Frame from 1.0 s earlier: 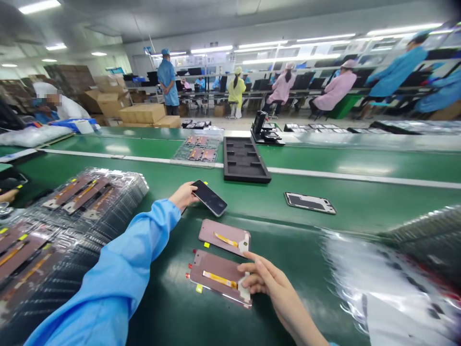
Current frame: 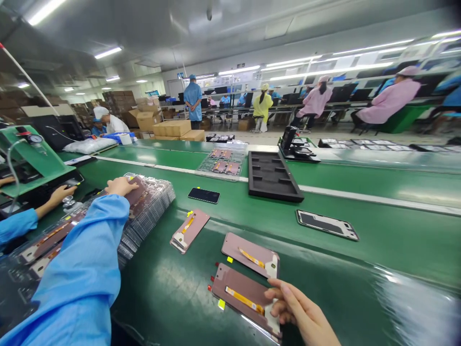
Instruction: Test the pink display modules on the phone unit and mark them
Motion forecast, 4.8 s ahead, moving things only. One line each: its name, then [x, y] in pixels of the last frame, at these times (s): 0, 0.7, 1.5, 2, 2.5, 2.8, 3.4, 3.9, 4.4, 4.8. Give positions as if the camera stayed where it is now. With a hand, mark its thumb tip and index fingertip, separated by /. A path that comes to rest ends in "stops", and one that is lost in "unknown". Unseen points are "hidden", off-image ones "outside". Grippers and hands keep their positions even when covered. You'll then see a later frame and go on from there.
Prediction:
pink display module: [153, 218] [268, 310] [269, 336] [273, 337] [249, 285] [245, 266] [325, 294] [341, 297] [338, 292] [308, 283]
black and silver phone frame: [326, 225] [326, 225] [326, 225] [326, 225] [326, 225] [326, 225] [326, 225] [240, 197] [228, 194] [278, 281]
clear protective film: hidden hidden hidden [277, 332] [323, 344] outside hidden hidden hidden hidden
right hand: [281, 286]/[267, 283] [290, 275]/[279, 273] [279, 282]/[273, 285] [286, 319]/[270, 307] outside outside [363, 275]/[315, 283] [359, 272]/[299, 266] [356, 272]/[311, 258] [315, 318]/[306, 263]

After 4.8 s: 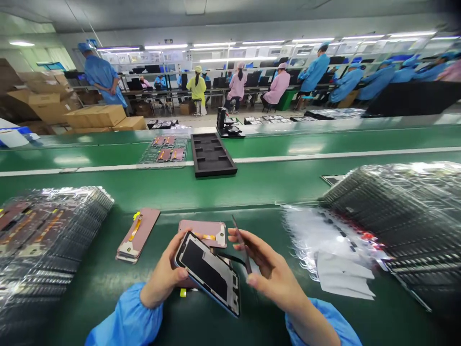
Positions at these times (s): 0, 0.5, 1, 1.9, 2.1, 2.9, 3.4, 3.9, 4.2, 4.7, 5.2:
pink display module: [242, 248] [212, 260] [203, 271] [196, 269] [196, 269] [210, 262] [216, 259] [209, 265] [212, 252] [194, 242] [206, 229]
black and silver phone frame: [208, 273] [201, 281] [190, 267] [187, 268] [187, 268] [195, 261] [199, 258] [209, 268] [213, 253] [195, 243] [206, 229]
left hand: [185, 271]/[191, 228] [190, 285]/[198, 236] [205, 295]/[203, 239] [208, 295]/[204, 239] [208, 298]/[204, 240] [208, 300]/[205, 240] [206, 298]/[204, 240] [188, 244]/[200, 241] [199, 255]/[212, 249] [192, 247]/[201, 246] [210, 271]/[203, 287]
right hand: [248, 278]/[238, 232] [229, 293]/[221, 250] [214, 304]/[211, 258] [214, 305]/[209, 262] [214, 303]/[210, 261] [214, 304]/[210, 260] [210, 310]/[209, 259] [224, 267]/[217, 283] [228, 258]/[231, 278] [221, 272]/[210, 266] [230, 262]/[219, 256]

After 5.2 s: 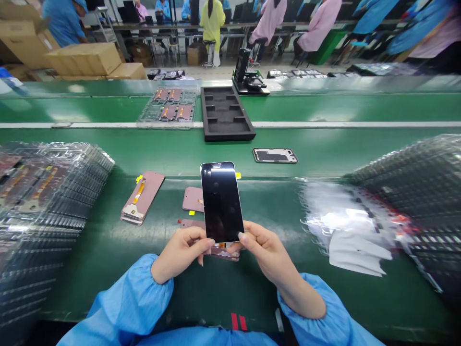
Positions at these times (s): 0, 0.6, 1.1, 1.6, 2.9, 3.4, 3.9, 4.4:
pink display module: [222, 202] [224, 201] [195, 221] hidden [104, 151] stops
black and silver phone frame: [222, 202] [224, 201] [196, 220] hidden [104, 152] stops
pink display module: hidden hidden hidden hidden [220, 262] [224, 280] [228, 281] [207, 225]
clear protective film: hidden hidden hidden hidden hidden hidden [228, 279] [286, 297]
left hand: [217, 241]/[207, 254] [214, 238]/[207, 257] [190, 189]/[192, 192] unknown
right hand: [239, 234]/[227, 226] [245, 227]/[227, 224] [228, 236]/[215, 231] [206, 259]/[203, 240] [233, 239]/[224, 242] [227, 229]/[223, 231] [235, 278]/[216, 268] [358, 323]/[339, 320]

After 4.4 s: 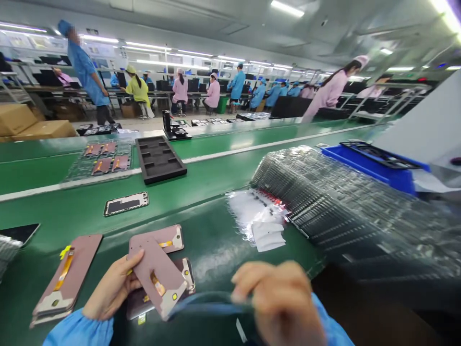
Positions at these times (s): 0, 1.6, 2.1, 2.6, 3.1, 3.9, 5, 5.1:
pink display module: [158, 275] [204, 244] [201, 248] [194, 258] [175, 277] [162, 299] stops
black and silver phone frame: [126, 204] [82, 219] [81, 226] [135, 317] [130, 320] [118, 313] [120, 309] [120, 309]
left hand: [151, 256]/[150, 256] [82, 230]/[69, 215] [51, 230]/[40, 216] [135, 332]/[143, 260] [136, 331]/[142, 260] [153, 337]/[151, 262] [158, 336]/[152, 262] [158, 336]/[153, 262]
right hand: [242, 293]/[237, 300] [207, 218]/[183, 237] [206, 225]/[187, 227] [198, 284]/[190, 233] [176, 312]/[167, 262] [166, 330]/[156, 286] stops

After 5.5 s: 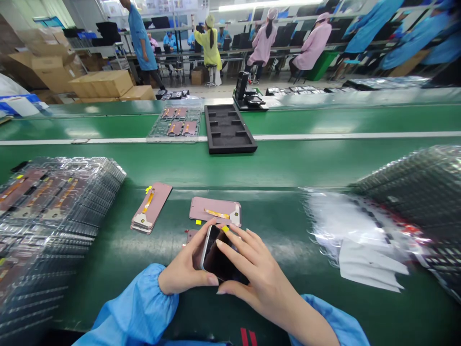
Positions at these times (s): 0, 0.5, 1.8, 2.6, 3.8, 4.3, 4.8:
pink display module: [224, 257] [220, 257] [229, 207] [223, 207] [215, 176] stops
black and silver phone frame: [205, 251] [220, 257] [229, 207] [223, 207] [215, 177] stops
pink display module: hidden hidden hidden hidden hidden outside [226, 262]
left hand: [218, 285]/[216, 220] [194, 224]/[210, 221] [216, 241]/[211, 261] [210, 236]/[212, 257] [31, 254]/[37, 249] outside [224, 261]/[233, 248]
right hand: [218, 285]/[217, 243] [235, 249]/[235, 268] [241, 241]/[229, 229] [241, 237]/[230, 224] unknown

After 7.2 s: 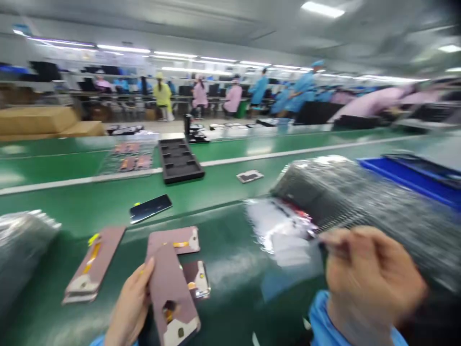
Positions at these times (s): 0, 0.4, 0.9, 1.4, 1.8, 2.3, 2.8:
pink display module: [171, 293] [176, 277] [222, 251] [254, 228] [256, 226] [262, 226] [224, 247]
black and silver phone frame: [250, 176] [250, 176] [250, 176] [235, 174] [227, 175] [201, 209] [199, 297]
clear protective film: [292, 269] [281, 223] hidden hidden hidden hidden hidden
left hand: [161, 259]/[164, 258] [166, 260]/[162, 249] [206, 224]/[209, 225] [226, 179]/[221, 175] [225, 179]/[217, 172] [180, 205]/[174, 196] [176, 307]/[181, 254]
right hand: [350, 238]/[343, 230] [305, 207]/[307, 213] [251, 216]/[222, 240] [266, 208]/[237, 216] [266, 206]/[233, 215] [274, 207]/[243, 208] [231, 262]/[219, 223]

